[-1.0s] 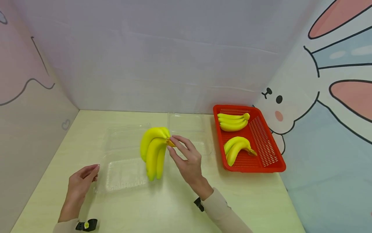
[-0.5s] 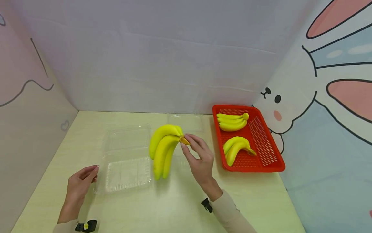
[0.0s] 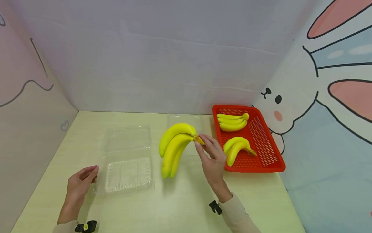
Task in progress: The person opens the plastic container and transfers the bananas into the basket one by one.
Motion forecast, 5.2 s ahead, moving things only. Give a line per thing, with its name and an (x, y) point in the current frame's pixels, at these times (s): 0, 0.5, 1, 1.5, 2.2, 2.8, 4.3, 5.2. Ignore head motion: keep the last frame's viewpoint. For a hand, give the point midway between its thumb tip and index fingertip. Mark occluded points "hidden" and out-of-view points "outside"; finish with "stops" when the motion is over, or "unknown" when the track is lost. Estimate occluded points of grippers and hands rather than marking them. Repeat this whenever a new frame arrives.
large yellow banana bunch: (176, 145) (190, 143) (206, 141) (221, 140) (237, 139) (249, 142) (252, 154) (250, 155)
right hand: (197, 141) (214, 140) (233, 141) (248, 140) (266, 142) (277, 146) (273, 155) (269, 157)

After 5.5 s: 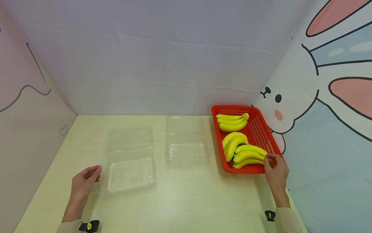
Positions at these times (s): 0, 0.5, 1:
clear plastic clamshell container: (130, 159) (132, 155) (134, 150)
left hand: (99, 167) (102, 162) (106, 156)
right hand: (267, 157) (262, 155) (255, 152)

